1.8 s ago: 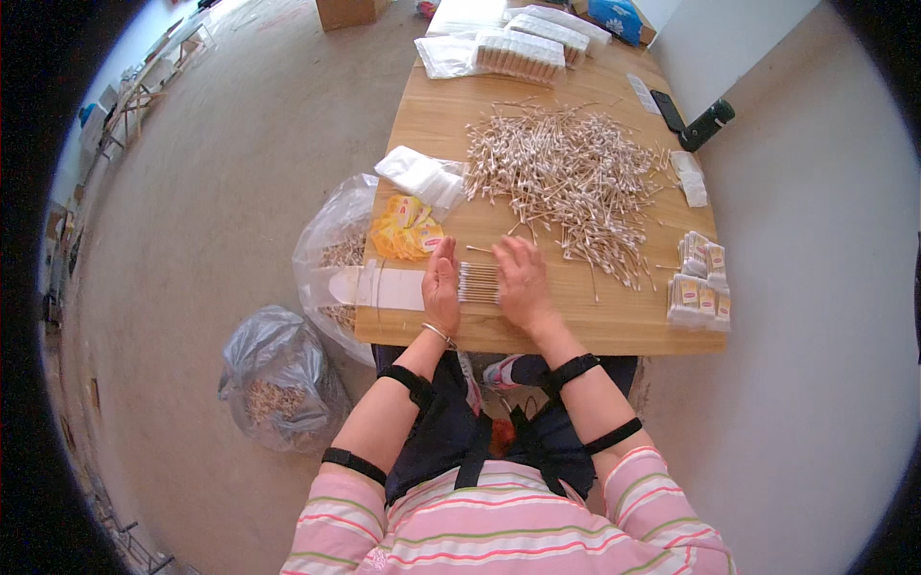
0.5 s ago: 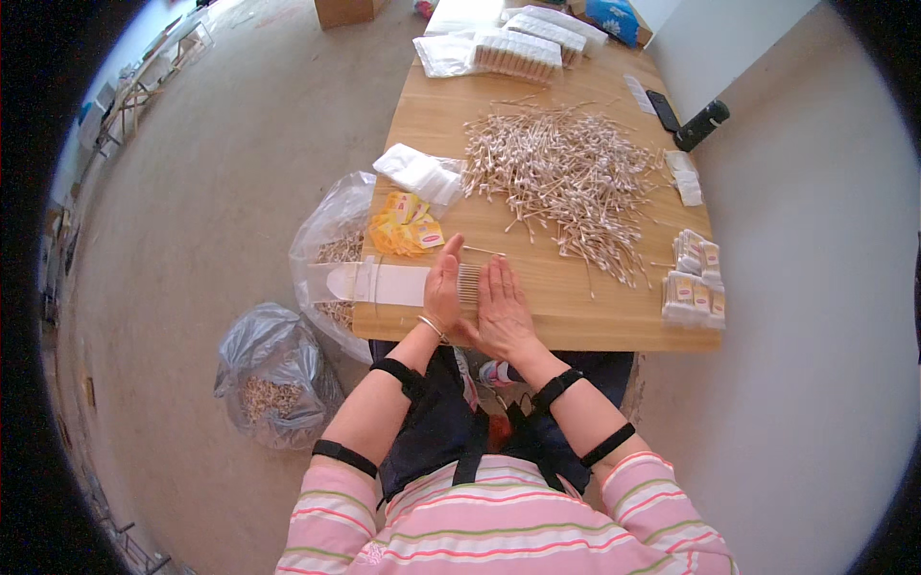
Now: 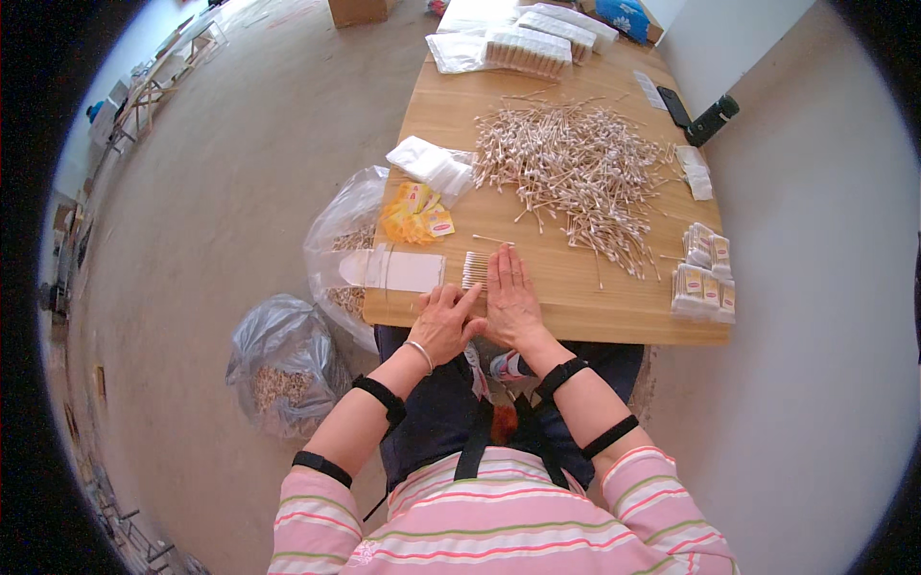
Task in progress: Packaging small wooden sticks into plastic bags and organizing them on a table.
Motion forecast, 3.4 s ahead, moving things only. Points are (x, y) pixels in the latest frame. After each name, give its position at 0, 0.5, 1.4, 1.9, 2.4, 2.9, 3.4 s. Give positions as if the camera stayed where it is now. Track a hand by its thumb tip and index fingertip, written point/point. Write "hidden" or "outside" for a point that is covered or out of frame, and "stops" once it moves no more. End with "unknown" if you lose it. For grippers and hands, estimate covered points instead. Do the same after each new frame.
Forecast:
left hand: (481, 323)/(479, 287) (485, 324)/(478, 284) (489, 316)/(478, 276) (490, 310)/(478, 270) (493, 300)/(480, 263) (490, 296)/(475, 261) (482, 286)/(473, 262)

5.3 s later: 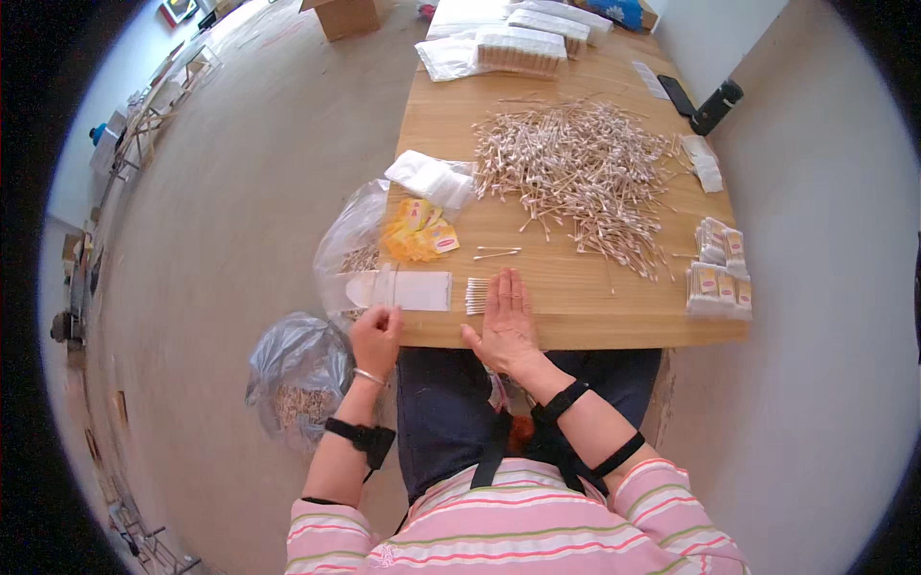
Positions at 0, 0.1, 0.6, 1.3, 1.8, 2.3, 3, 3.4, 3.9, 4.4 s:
first bunch of cotton swabs: (485, 296) (480, 293) (432, 292) (420, 291) (413, 293) (415, 291) (391, 291) (370, 291) (373, 292) (387, 290)
small clear plastic bag: (360, 289) (360, 289) (360, 289) (360, 289) (360, 289) (365, 291) (364, 291) (361, 292) (369, 292) (382, 291)
left hand: (391, 319)/(389, 313) (363, 320)/(354, 301) (403, 283)/(409, 263) (398, 274)/(404, 255) (390, 275)/(398, 257) (388, 307)/(375, 263) (379, 312)/(381, 273) (360, 297)/(335, 264) (368, 277)/(374, 278) (371, 274)/(377, 278)
right hand: (465, 328)/(499, 276) (459, 324)/(493, 274) (424, 318)/(453, 273) (413, 322)/(434, 274) (411, 327)/(426, 278) (406, 325)/(426, 274) (385, 321)/(404, 273) (364, 318)/(388, 268) (368, 321)/(383, 269) (456, 245)/(459, 220)

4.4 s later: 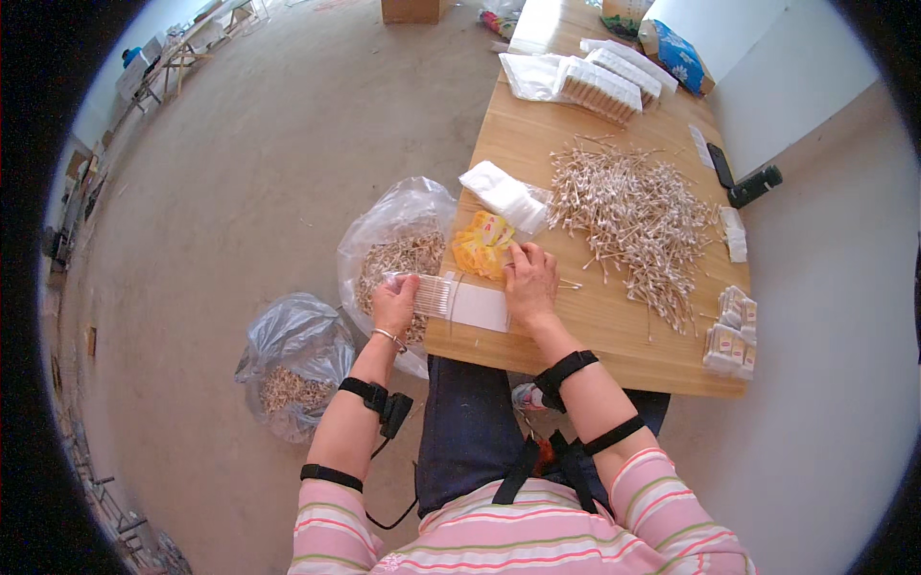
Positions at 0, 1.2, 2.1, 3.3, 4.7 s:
yellow paper label: (507, 260) (501, 269) (439, 292) (428, 296) (428, 296)
left hand: (415, 276)/(418, 281) (416, 275)/(418, 278) (418, 274)/(418, 277) (377, 265)/(355, 259) (559, 331)/(560, 326)
right hand: (512, 266)/(519, 243) (507, 260)/(513, 250) (441, 287)/(443, 285) (555, 302)/(556, 290) (626, 297)/(632, 290)

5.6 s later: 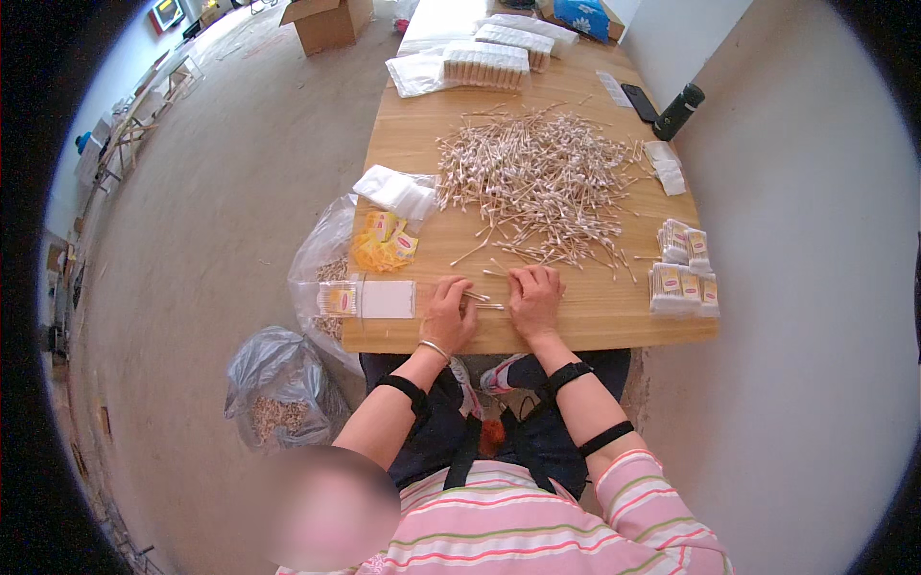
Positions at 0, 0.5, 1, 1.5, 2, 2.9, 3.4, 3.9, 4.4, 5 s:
left hand: (470, 304)/(465, 282) (481, 304)/(460, 260) (488, 316)/(480, 285) (487, 315)/(480, 282) (487, 313)/(477, 277) (490, 311)/(479, 274) (487, 305)/(478, 276) (485, 304)/(481, 281) (450, 289)/(449, 261) (441, 280)/(442, 260)
right hand: (511, 281)/(511, 274) (485, 262)/(479, 252) (529, 292)/(529, 280) (498, 285)/(497, 280) (498, 279)/(498, 272) (512, 286)/(513, 279) (522, 298)/(526, 286) (541, 276)/(540, 272) (475, 301)/(478, 271) (461, 319)/(472, 273)

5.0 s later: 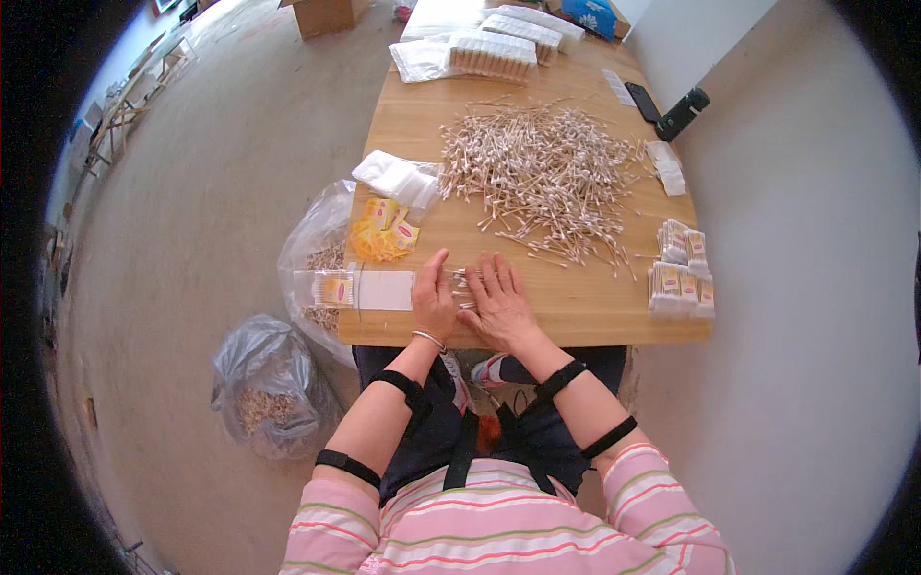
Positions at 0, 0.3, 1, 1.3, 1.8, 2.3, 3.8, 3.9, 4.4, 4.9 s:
right hand: (460, 312)/(473, 265) (466, 327)/(469, 284) (461, 337)/(479, 285) (461, 317)/(480, 269) (502, 273)/(520, 245) (475, 280)/(472, 254) (499, 279)/(511, 251) (533, 270)/(542, 247) (474, 266)/(475, 262) (450, 309)/(471, 259)

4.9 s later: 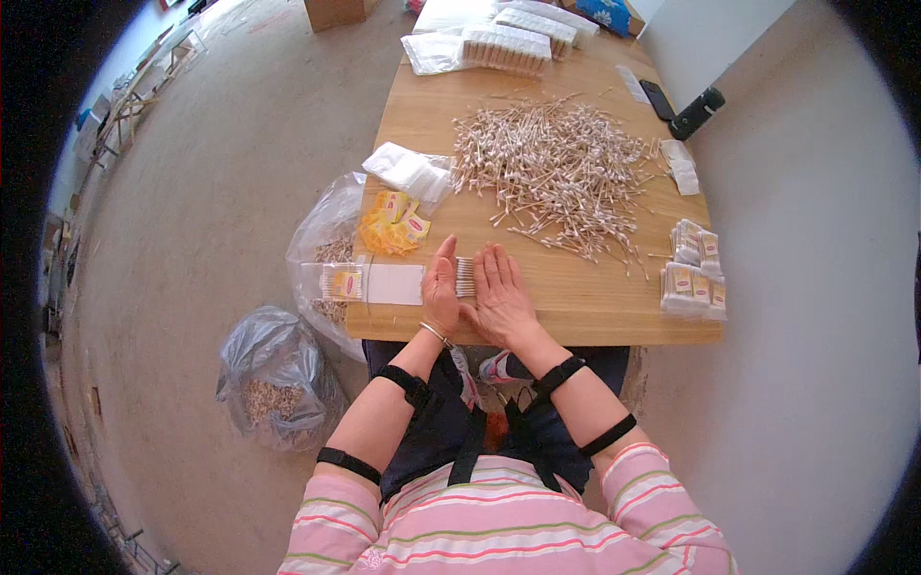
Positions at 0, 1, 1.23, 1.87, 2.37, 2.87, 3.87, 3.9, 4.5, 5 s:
left hand: (442, 255)/(450, 238) (445, 257)/(453, 239) (443, 257)/(453, 238) (442, 256)/(454, 239) (457, 302)/(458, 281) (472, 336)/(471, 301) (477, 327)/(470, 285) (478, 326)/(471, 284) (483, 320)/(469, 282) (480, 314)/(468, 279)
right hand: (460, 304)/(482, 253) (491, 268)/(497, 240) (499, 276)/(506, 246) (465, 318)/(490, 268) (458, 329)/(489, 265) (467, 329)/(488, 266) (470, 321)/(488, 267) (470, 320)/(488, 266) unknown

